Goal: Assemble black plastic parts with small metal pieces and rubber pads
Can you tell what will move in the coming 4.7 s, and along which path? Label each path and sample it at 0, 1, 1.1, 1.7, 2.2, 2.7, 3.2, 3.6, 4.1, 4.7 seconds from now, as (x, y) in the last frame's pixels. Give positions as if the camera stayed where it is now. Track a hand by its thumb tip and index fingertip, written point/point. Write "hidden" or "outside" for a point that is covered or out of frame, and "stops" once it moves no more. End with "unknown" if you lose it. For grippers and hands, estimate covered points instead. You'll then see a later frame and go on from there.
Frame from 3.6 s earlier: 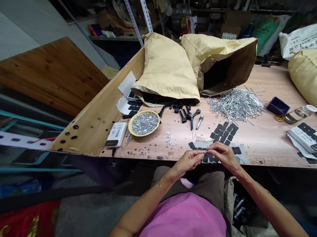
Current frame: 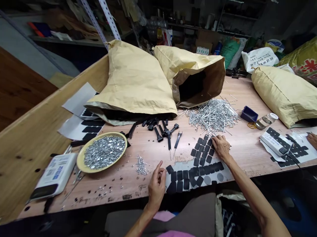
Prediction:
black plastic part with metal pin: hidden (226, 152) (225, 156) (214, 165) hidden hidden hidden hidden hidden hidden
black plastic part with metal pin: (178, 140) (178, 140) (178, 140) (178, 140) (179, 141) (134, 234) outside (130, 200) (154, 183) (163, 193)
left hand: (164, 171)/(162, 162) (164, 172)/(162, 164) (164, 172)/(162, 164) (180, 148)/(176, 146) (177, 146)/(176, 145) (140, 201)/(142, 190) outside/(144, 222) (133, 183)/(149, 173) (154, 180)/(167, 172) (164, 197)/(175, 185)
right hand: (212, 138)/(211, 139) (208, 147)/(207, 151) (206, 150)/(206, 153) (214, 167)/(214, 170) (230, 197)/(226, 189) (157, 155)/(155, 155) (145, 160)/(147, 163) (149, 159)/(152, 158) (159, 172)/(165, 168) (168, 188)/(167, 185)

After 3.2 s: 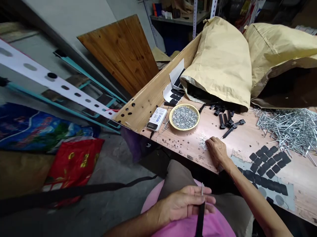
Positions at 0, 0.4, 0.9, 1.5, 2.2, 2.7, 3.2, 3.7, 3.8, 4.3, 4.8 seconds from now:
black plastic part with metal pin: (201, 217) (205, 169) (228, 169) (238, 183) (246, 185) (247, 183) (249, 179) (252, 178) (253, 177) (254, 177) (258, 188)
left hand: (205, 200)/(210, 192) (216, 160)/(217, 156) (238, 169)/(236, 166) (247, 190)/(245, 183) (260, 192)/(254, 183) (259, 189)/(250, 175) (244, 180)/(254, 174) (248, 178)/(257, 172) (251, 177)/(260, 172) (246, 176)/(255, 169) (265, 191)/(261, 194)
right hand: (207, 143)/(207, 145) (221, 146)/(222, 146) (237, 164)/(239, 163) (248, 184)/(244, 180) (259, 183)/(264, 178) (257, 188)/(249, 179) (260, 182)/(258, 177) (264, 179)/(265, 173) (267, 178)/(264, 170) (264, 178)/(256, 176) (268, 189)/(262, 186)

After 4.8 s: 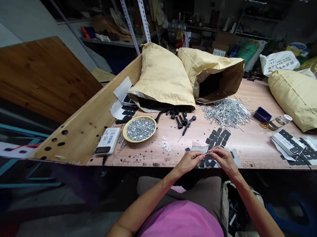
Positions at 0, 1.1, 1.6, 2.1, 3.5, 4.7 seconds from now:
left hand: (207, 155)/(208, 159) (211, 157)/(214, 161) (207, 157)/(212, 156) (210, 158)/(215, 157) (208, 159)/(214, 158) (207, 156)/(210, 156)
right hand: (208, 153)/(207, 154) (212, 157)/(210, 155) (210, 154)/(208, 154) (213, 155)/(210, 155) (213, 157)/(210, 157) (212, 155)/(208, 155)

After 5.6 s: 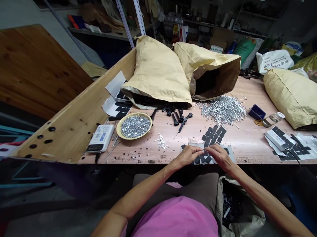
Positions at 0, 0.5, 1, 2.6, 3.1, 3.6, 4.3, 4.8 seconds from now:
black plastic part with metal pin: (203, 151) (204, 148) (204, 152) hidden hidden (192, 135) (197, 143) (198, 141)
black plastic part with metal pin: (182, 126) (182, 126) (182, 126) hidden (188, 119) stops
left hand: (204, 152)/(206, 155) (205, 148)/(207, 148) (210, 154)/(212, 155) unknown
right hand: (208, 152)/(202, 150) (207, 146)/(205, 148) (207, 148)/(205, 152) (215, 121)/(215, 121) (215, 120)/(214, 122) (199, 128)/(197, 132) (200, 141)/(200, 142) (201, 139)/(198, 139)

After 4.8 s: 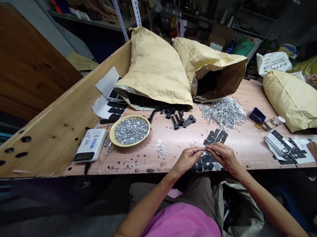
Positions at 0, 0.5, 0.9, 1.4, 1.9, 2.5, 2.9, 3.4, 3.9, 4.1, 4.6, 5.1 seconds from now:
black plastic part with metal pin: (204, 151) (205, 151) (207, 155) (206, 152) (206, 151) (206, 151) (205, 152) (205, 151) (205, 144) (200, 143) (161, 181) (147, 171)
left hand: (206, 151)/(209, 149) (209, 151)/(210, 149) (209, 155)/(212, 155) (203, 154)/(209, 152) (207, 152)/(211, 151) (207, 151)/(211, 151) (206, 152)/(210, 151) (205, 152)/(209, 151) (207, 144)/(209, 144) (205, 140)/(206, 141) (167, 150)/(170, 151) (151, 154)/(155, 153)
right hand: (208, 150)/(203, 149) (209, 148)/(206, 149) (212, 154)/(210, 154) (208, 152)/(208, 150) (211, 149)/(206, 148) (210, 148)/(206, 148) (209, 149)/(206, 151) (209, 147)/(208, 151) (211, 141)/(208, 140) (209, 141)/(206, 139) (176, 146)/(172, 146) (166, 150)/(164, 150)

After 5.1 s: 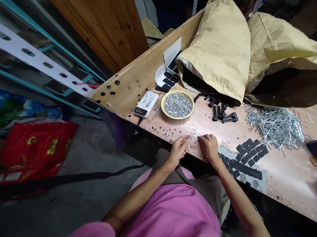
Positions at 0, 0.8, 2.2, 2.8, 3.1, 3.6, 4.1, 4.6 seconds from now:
black plastic part with metal pin: (182, 150) (210, 148) (226, 161) (236, 170) (235, 163) (237, 165) (236, 172) (278, 171)
left hand: (192, 138)/(191, 137) (216, 148)/(216, 147) (226, 161)/(226, 161) (243, 178)/(247, 178) (239, 164)/(242, 165) (242, 166)/(243, 166) (248, 162)/(244, 160) (226, 167)/(234, 161)
right hand: (199, 139)/(196, 139) (217, 144)/(221, 143) (232, 163)/(227, 159) (238, 165)/(236, 168) (256, 166)/(244, 156) (246, 158)/(242, 163) (244, 165)/(237, 165) (263, 152)/(259, 154)

